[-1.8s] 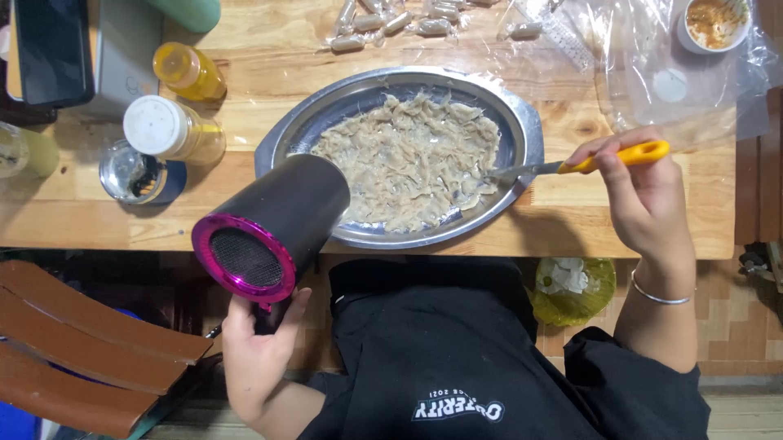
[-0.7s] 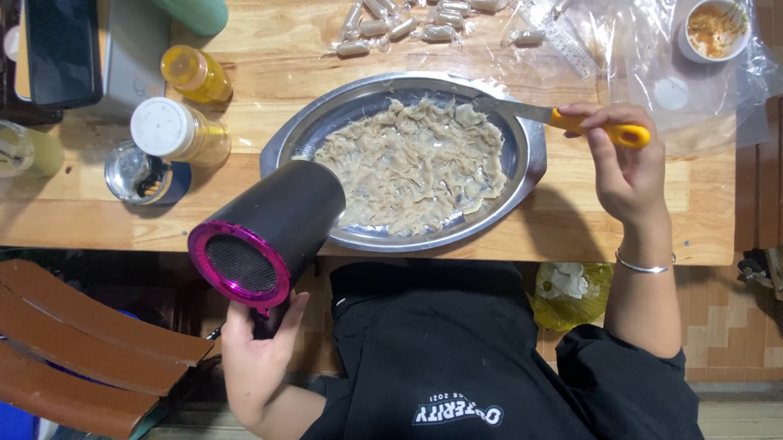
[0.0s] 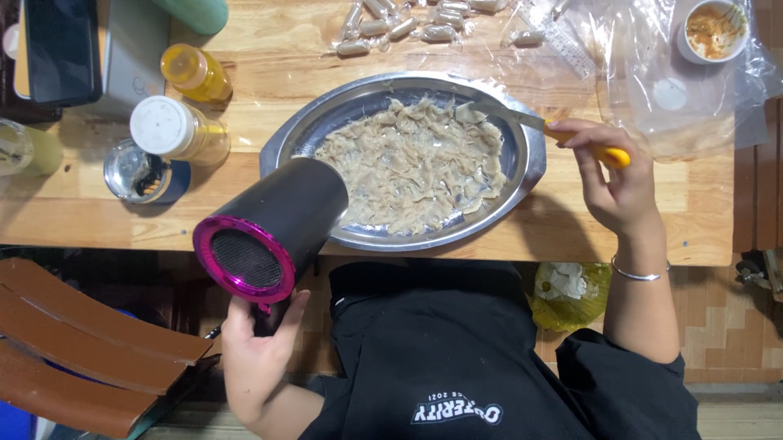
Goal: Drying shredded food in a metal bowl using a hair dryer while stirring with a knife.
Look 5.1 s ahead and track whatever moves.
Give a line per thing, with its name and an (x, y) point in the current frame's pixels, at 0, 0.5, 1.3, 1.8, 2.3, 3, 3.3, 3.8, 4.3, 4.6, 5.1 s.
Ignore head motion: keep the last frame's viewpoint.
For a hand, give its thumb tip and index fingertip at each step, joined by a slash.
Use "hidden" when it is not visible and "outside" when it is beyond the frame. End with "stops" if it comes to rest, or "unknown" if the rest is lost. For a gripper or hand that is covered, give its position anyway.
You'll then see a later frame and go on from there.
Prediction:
yellow-handled knife: (548, 128) (542, 133) (497, 176) (523, 175) (514, 176) (551, 165) (543, 168) (534, 167) (571, 184) (542, 232) (530, 244)
right hand: (578, 143)/(569, 143) (566, 159)/(558, 161) (509, 200)/(513, 181) (531, 192)/(539, 172) (521, 197)/(533, 171) (583, 165)/(586, 160) (574, 169)/(575, 166) (550, 178)/(558, 168) (594, 208)/(587, 194) (556, 271)/(539, 261) (544, 281)/(526, 274)

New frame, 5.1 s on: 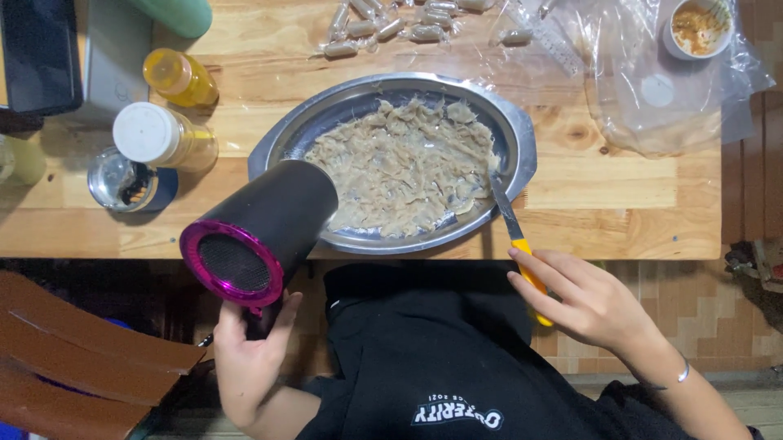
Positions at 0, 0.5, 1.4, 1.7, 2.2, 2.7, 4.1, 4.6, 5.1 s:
black and magenta hair dryer: (261, 230) (252, 234) (266, 242) (267, 243) (266, 244) stops
yellow-handled knife: (520, 243) (568, 212) (451, 74) (452, 72) (446, 66) (428, 64) (435, 66) (429, 103) (423, 120)
right hand: (535, 280)/(517, 274) (597, 241)/(599, 230) (481, 39)/(472, 50) (483, 36)/(475, 48) (478, 29)/(467, 46) (461, 32)/(446, 47) (468, 35)/(472, 42) (447, 85)/(450, 88) (440, 109)/(443, 110)

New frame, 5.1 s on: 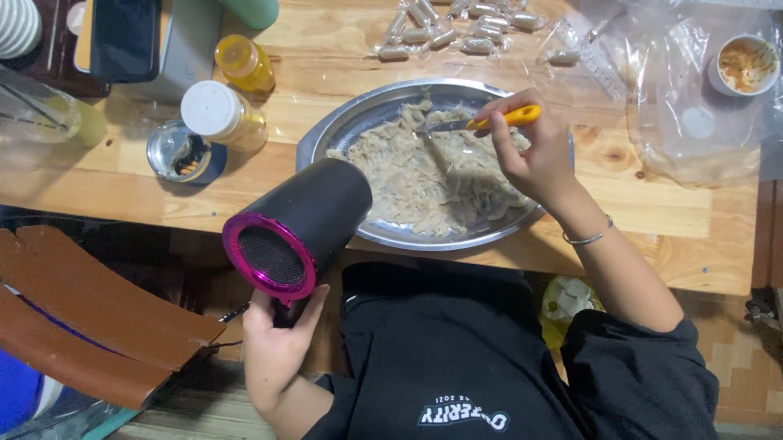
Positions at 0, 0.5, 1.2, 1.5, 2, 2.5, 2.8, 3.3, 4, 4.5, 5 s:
black and magenta hair dryer: (300, 226) (299, 230) (296, 230) (296, 229) (297, 225) (289, 232) (295, 232) (291, 233) (285, 236) (286, 239) (276, 242)
yellow-handled knife: (473, 123) (472, 127) (487, 96) (498, 93) (495, 109) (508, 98) (499, 108) (494, 108) (486, 112) (438, 108) (427, 86)
left hand: (325, 293)/(300, 270) (323, 294)/(299, 275) (322, 296)/(295, 273) (322, 296)/(295, 271) (323, 291)/(300, 270) (319, 297)/(293, 273) (321, 298)/(293, 275) (320, 300)/(292, 277) (315, 301)/(287, 277) (313, 305)/(283, 278) (307, 304)/(279, 284)
right hand: (492, 114)/(493, 116) (486, 120)/(487, 120) (519, 82)/(518, 82) (541, 74)/(538, 79) (532, 93)/(530, 94) (549, 84)/(549, 86) (533, 99)/(533, 98) (521, 105)/(523, 102) (505, 111)/(506, 109) (468, 71)/(461, 83) (448, 40)/(438, 67)

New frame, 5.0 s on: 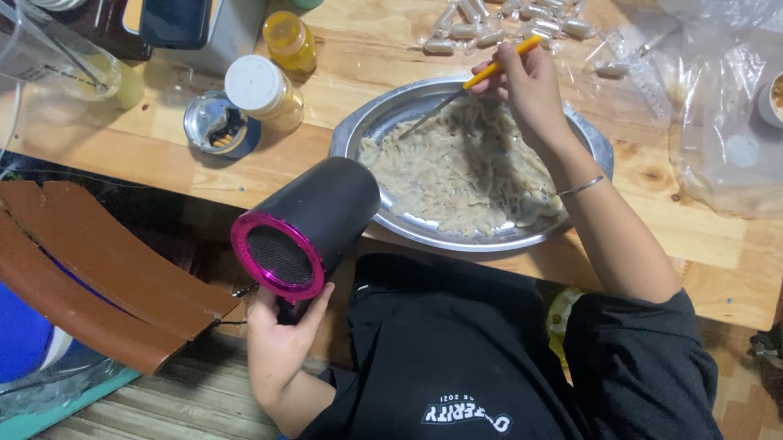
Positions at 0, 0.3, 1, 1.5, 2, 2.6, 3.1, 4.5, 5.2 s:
black and magenta hair dryer: (307, 225) (308, 225) (300, 230) (326, 200) (303, 200) (335, 194) (323, 187) (262, 216) (216, 219)
yellow-handled knife: (469, 84) (467, 80) (540, 98) (575, 206) (571, 196) (565, 199) stops
translucent rice paper sheet: hidden hidden hidden hidden hidden outside outside outside (583, 323)
left hand: (331, 290)/(305, 267) (331, 290)/(305, 265) (323, 294)/(302, 279) (343, 273)/(323, 252) (330, 272)/(310, 258) (350, 257)/(323, 241) (343, 247)/(330, 240) (310, 270)/(308, 263) (310, 261)/(298, 270)
right hand: (503, 40)/(488, 66) (502, 36)/(487, 54) (602, 53)/(592, 64) (612, 229)/(602, 225) (637, 225)/(659, 201) (763, 39)/(772, 2) (742, 52)/(741, 47) outside (605, 331)/(606, 318)

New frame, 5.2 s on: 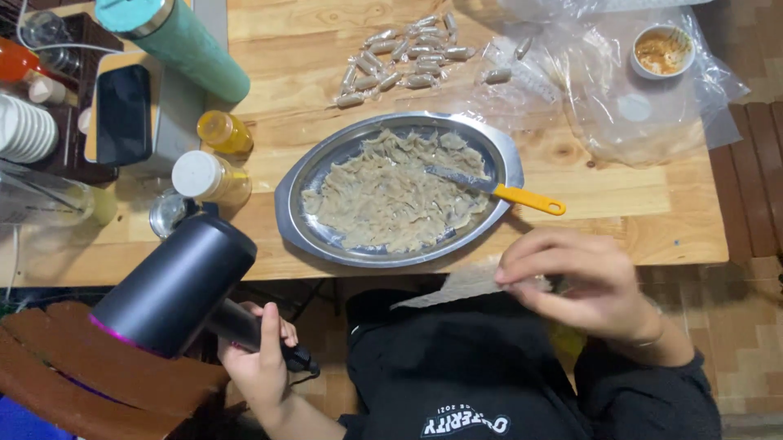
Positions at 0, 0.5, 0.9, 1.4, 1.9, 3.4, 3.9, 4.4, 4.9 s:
black and magenta hair dryer: (177, 287) (206, 274) (207, 263) (263, 265) (244, 257) (259, 259) (258, 261) (259, 262) (252, 259)
translucent rice paper sheet: (471, 284) (499, 373) (555, 404) (568, 315) (662, 234) hidden hidden hidden (662, 101)
left hand: (272, 305)/(263, 316) (283, 305)/(274, 314) (283, 297)/(273, 304) (300, 311)/(287, 312) (289, 306)/(278, 311) (299, 308)/(285, 309) (298, 308)/(285, 311) (300, 309)/(285, 311) (297, 302)/(284, 309)
right hand: (507, 288)/(501, 276) (472, 326)/(445, 310) (612, 439)/outside (599, 287)/(610, 272) (697, 207)/(730, 152) unknown

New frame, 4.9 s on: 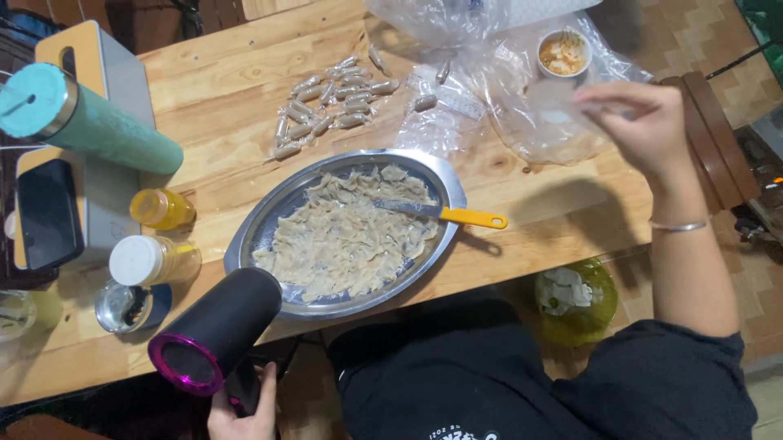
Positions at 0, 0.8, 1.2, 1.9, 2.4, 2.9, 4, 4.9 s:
black and magenta hair dryer: (218, 330) (222, 328) (218, 329) (209, 333) (223, 328) (203, 335) (204, 342) (215, 335)
translucent rice paper sheet: (573, 105) (496, 268) (567, 396) (601, 412) (644, 434) hidden (530, 370) hidden
left hand: (273, 364)/(261, 374) (271, 369)/(260, 372) (269, 367)/(255, 374) (265, 369)/(256, 379) (272, 366)/(260, 371) (257, 368)/(246, 375) (262, 376)/(249, 383) (269, 375)/(257, 380)
right hand: (584, 108)/(579, 97) (495, 273)/(483, 275) (531, 433)/outside outside outside outside outside/(462, 435) (528, 373)/(543, 399)

